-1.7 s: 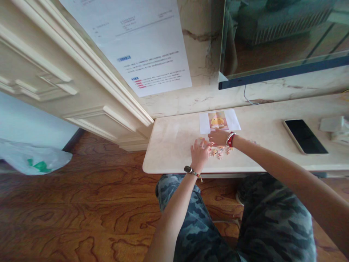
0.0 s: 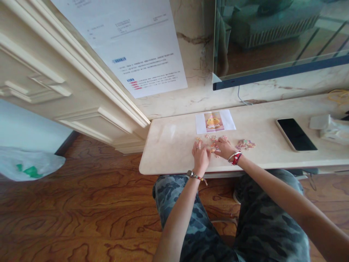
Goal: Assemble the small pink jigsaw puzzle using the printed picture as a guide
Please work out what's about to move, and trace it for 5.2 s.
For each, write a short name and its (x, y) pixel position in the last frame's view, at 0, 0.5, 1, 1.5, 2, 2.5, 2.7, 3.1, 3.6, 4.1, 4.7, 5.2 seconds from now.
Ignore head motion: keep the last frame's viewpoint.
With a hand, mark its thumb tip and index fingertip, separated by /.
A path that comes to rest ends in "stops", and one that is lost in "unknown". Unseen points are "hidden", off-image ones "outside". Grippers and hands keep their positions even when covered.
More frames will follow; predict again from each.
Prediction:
left hand: (209, 152)/(208, 150) (209, 155)/(208, 151) (205, 154)/(206, 147) (204, 156)/(202, 153) (224, 161)/(224, 157) (218, 162)/(216, 155) (204, 159)/(201, 152) (196, 161)/(195, 154) (197, 162)/(197, 156) (197, 146)/(195, 146) stops
right hand: (213, 152)/(214, 147) (214, 151)/(215, 148) (219, 146)/(219, 146) (244, 141)/(245, 141) (228, 155)/(227, 158) (233, 151)/(233, 153) (246, 143)/(246, 145) (251, 144)/(252, 144) (250, 147)/(250, 144) (252, 144)/(251, 142) (251, 144)/(249, 143) (251, 149)/(249, 145)

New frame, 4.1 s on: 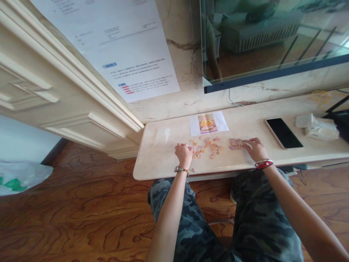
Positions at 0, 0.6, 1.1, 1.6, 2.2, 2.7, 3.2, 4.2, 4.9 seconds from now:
left hand: (192, 148)/(190, 148) (192, 148)/(191, 148) (192, 147)/(191, 150) (200, 148)/(199, 151) (220, 152)/(219, 153) (223, 156)/(222, 155) (191, 160)/(189, 156) (193, 159)/(193, 153) (200, 157)/(201, 150)
right hand: (245, 144)/(243, 142) (244, 144)/(242, 143) (244, 149)/(242, 145) (246, 145)/(244, 145) (231, 154)/(230, 154) (230, 153)/(231, 155) (242, 142)/(244, 144) (220, 155)/(220, 149) (219, 147)/(214, 142)

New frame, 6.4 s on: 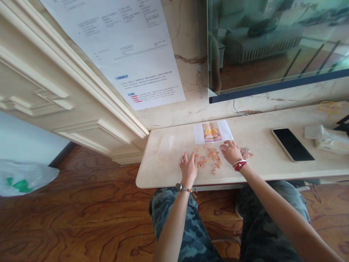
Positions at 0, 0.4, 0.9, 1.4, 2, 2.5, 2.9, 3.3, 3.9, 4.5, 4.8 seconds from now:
left hand: (196, 160)/(194, 154) (191, 162)/(190, 155) (192, 158)/(194, 149) (196, 164)/(198, 155) (199, 172)/(201, 162) (204, 178)/(204, 167) (200, 176)/(199, 165) (197, 175)/(194, 164) (197, 173)/(194, 162) (205, 160)/(205, 152) (204, 159)/(206, 150)
right hand: (223, 150)/(221, 148) (221, 154)/(217, 150) (212, 151)/(205, 148) (216, 159)/(215, 153) (220, 171)/(217, 163) (215, 178)/(212, 169) (220, 175)/(218, 164) (221, 171)/(220, 162) (217, 168)/(219, 158) (211, 159)/(209, 152) (210, 160)/(208, 154)

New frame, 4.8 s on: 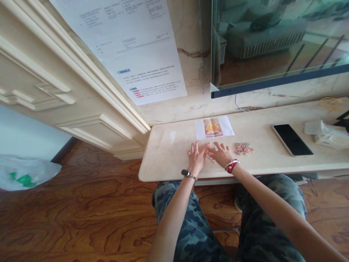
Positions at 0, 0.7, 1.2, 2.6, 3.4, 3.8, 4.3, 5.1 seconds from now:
left hand: (205, 154)/(207, 145) (207, 152)/(209, 146) (200, 159)/(198, 149) (205, 158)/(204, 149) (194, 172)/(191, 162) (195, 171)/(191, 162) (197, 165)/(192, 155) (197, 157)/(196, 146)
right hand: (211, 155)/(209, 148) (215, 152)/(216, 144) (214, 155)/(213, 146) (215, 164)/(214, 155) (223, 170)/(224, 158) (223, 167)/(225, 157) (224, 162)/(224, 153) (212, 156)/(213, 144)

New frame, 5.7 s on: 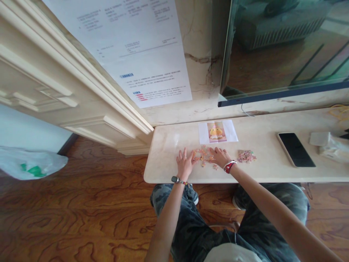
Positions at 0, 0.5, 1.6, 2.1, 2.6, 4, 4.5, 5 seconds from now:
dark pink puzzle pieces: (246, 156) (246, 156) (246, 156) (246, 156) (246, 156) (229, 153) (227, 153) (225, 154)
right hand: (209, 161)/(210, 149) (216, 166)/(218, 157) (208, 171)/(213, 160) (205, 167)/(211, 156) (206, 170)/(210, 160) (228, 158)/(230, 150) (237, 165)/(236, 155) (233, 158)/(227, 152)

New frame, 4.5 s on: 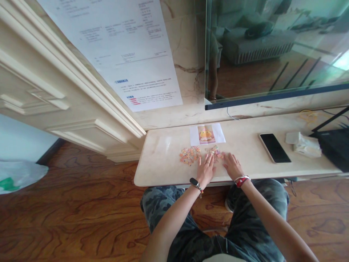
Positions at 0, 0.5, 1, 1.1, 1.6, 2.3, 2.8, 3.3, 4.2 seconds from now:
left hand: (215, 169)/(216, 158) (216, 172)/(216, 161) (217, 174)/(218, 162) (218, 175)/(218, 162) (218, 177)/(218, 164) (218, 176)/(217, 163) (215, 174)/(214, 161) (214, 172)/(213, 160) (212, 171)/(209, 159)
right hand: (226, 165)/(224, 155) (222, 158)/(216, 152) (217, 155)/(213, 152) (213, 154)/(211, 152) (212, 153)/(211, 153) (223, 154)/(221, 151) (221, 163)/(216, 155) (219, 164)/(215, 157) (221, 169)/(218, 160)

